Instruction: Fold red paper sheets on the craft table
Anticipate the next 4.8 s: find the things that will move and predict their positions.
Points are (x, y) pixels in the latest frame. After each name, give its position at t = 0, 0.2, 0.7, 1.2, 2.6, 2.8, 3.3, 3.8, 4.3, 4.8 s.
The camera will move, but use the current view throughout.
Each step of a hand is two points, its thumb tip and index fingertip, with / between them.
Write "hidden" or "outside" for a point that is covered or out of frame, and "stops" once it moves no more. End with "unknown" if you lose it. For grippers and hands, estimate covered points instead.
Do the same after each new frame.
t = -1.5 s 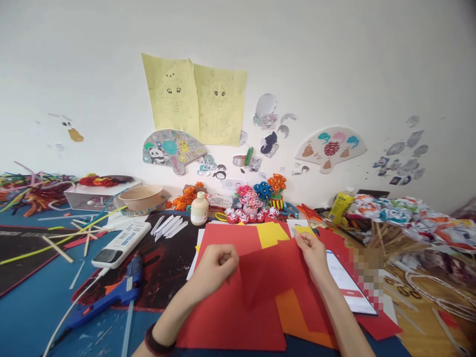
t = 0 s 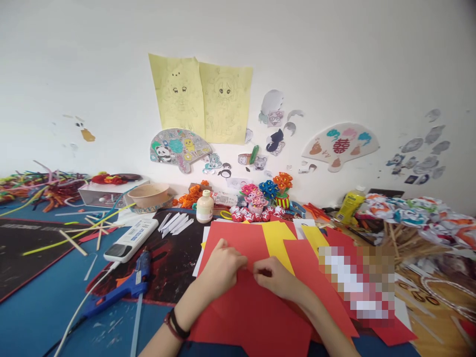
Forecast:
creased red paper sheet: (257, 309) (249, 297) (233, 247) (254, 242) (253, 267) (250, 264) (250, 249) (256, 273) (263, 275) (267, 267)
left hand: (233, 267)/(242, 272) (226, 252)/(229, 259) (207, 229)/(210, 235) (233, 242)/(235, 232) (258, 263)/(246, 231) (249, 264)/(247, 232) (232, 240)/(236, 236) (237, 249)/(243, 246) (265, 229)/(262, 234) (269, 226)/(268, 237)
right hand: (262, 279)/(265, 283) (265, 276)/(268, 281) (278, 249)/(273, 253) (266, 246)/(269, 260) (262, 250)/(259, 254) (262, 251)/(261, 259) (288, 241)/(285, 248) (269, 224)/(269, 230) (265, 228)/(274, 240) (272, 228)/(283, 241)

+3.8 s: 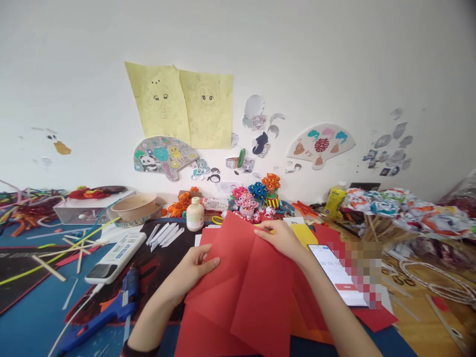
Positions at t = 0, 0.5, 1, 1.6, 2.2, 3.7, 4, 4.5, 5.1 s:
creased red paper sheet: (245, 280) (251, 282) (253, 274) (252, 277) (243, 296) (242, 310) (241, 312) (234, 289) (235, 290)
left hand: (224, 258)/(232, 253) (252, 235)/(249, 240) (254, 232)/(253, 243) (254, 227)/(252, 240) (230, 242)/(223, 252) (211, 260)/(206, 267) (212, 260)/(202, 271) (207, 257)/(201, 270) (206, 257)/(199, 276)
right hand: (256, 228)/(257, 234) (251, 234)/(261, 245) (256, 234)/(268, 245) (256, 229)/(276, 238) (245, 239)/(250, 249) unknown

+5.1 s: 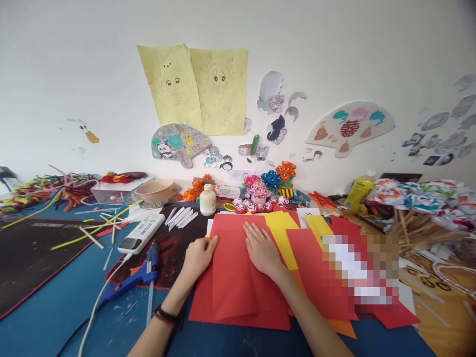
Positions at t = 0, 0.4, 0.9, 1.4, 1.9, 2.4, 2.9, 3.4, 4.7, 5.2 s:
creased red paper sheet: (244, 271) (239, 260) (240, 259) (239, 253) (239, 250) (237, 249) (229, 250) (242, 242) (254, 242) (245, 237)
left hand: (217, 240)/(211, 255) (216, 240)/(211, 250) (213, 246)/(207, 258) (218, 250)/(210, 261) (216, 253)/(207, 264) (219, 259)/(207, 271) (205, 275)/(199, 283) (233, 251)/(226, 264) (245, 238)/(249, 239) (232, 226)/(230, 208)

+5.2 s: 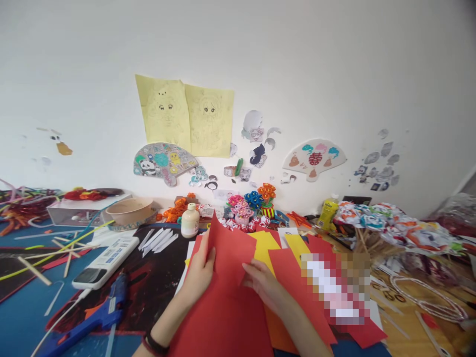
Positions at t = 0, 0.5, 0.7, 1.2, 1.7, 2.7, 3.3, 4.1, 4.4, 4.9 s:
creased red paper sheet: (229, 260) (238, 260) (238, 263) (237, 269) (236, 272) (235, 271) (236, 268) (242, 271) stops
left hand: (216, 248)/(215, 229) (213, 274)/(236, 240) (218, 276)/(239, 243) (236, 259)/(217, 234) (230, 252)/(228, 255) (230, 254)/(226, 255) (231, 254)/(226, 256) (236, 301)/(250, 253) (228, 296)/(249, 253) (249, 308)/(246, 247)
right hand: (246, 262)/(240, 263) (254, 252)/(239, 253) (247, 258)/(239, 264) (247, 258)/(259, 275) (248, 259)/(261, 276) (251, 256)/(258, 276) (251, 257)/(261, 274) (253, 256)/(261, 274) (252, 258)/(259, 275) (256, 254)/(264, 271)

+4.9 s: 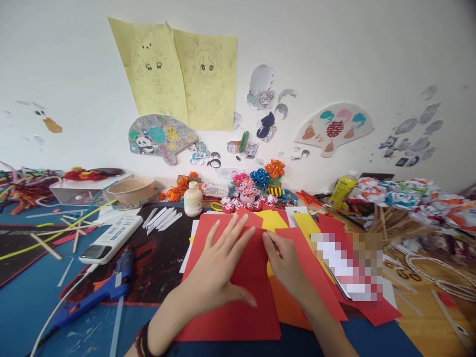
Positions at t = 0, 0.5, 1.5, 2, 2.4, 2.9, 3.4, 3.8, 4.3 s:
creased red paper sheet: (246, 251) (242, 253) (240, 258) (241, 260) (239, 257) (241, 259) (237, 257) (238, 259) (242, 258)
left hand: (254, 289)/(252, 227) (240, 241)/(237, 239) (231, 236)/(230, 240) (227, 234)/(226, 245) (225, 233)/(224, 242) (227, 233)/(225, 244) (221, 230)/(218, 244) (222, 230)/(217, 247) (227, 234)/(221, 252)
right hand: (263, 234)/(271, 252) (262, 237)/(273, 255) (261, 239)/(272, 258) (259, 239)/(272, 257) (256, 240)/(270, 257) (258, 240)/(273, 258) (257, 241)/(271, 260) (257, 241)/(271, 260) (261, 238)/(274, 257)

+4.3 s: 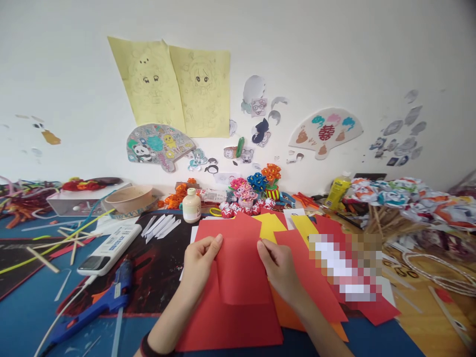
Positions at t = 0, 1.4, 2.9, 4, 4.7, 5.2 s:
creased red paper sheet: (241, 263) (239, 261) (246, 254) (246, 250) (239, 258) (235, 257)
left hand: (225, 239)/(220, 257) (222, 240)/(215, 260) (232, 244)/(225, 263) (229, 242)/(226, 261) (220, 240)/(219, 252) (217, 241)/(216, 241)
right hand: (259, 242)/(272, 260) (261, 240)/(274, 258) (267, 237)/(275, 255) (271, 234)/(280, 253) (257, 239)/(266, 258) (245, 250)/(257, 262)

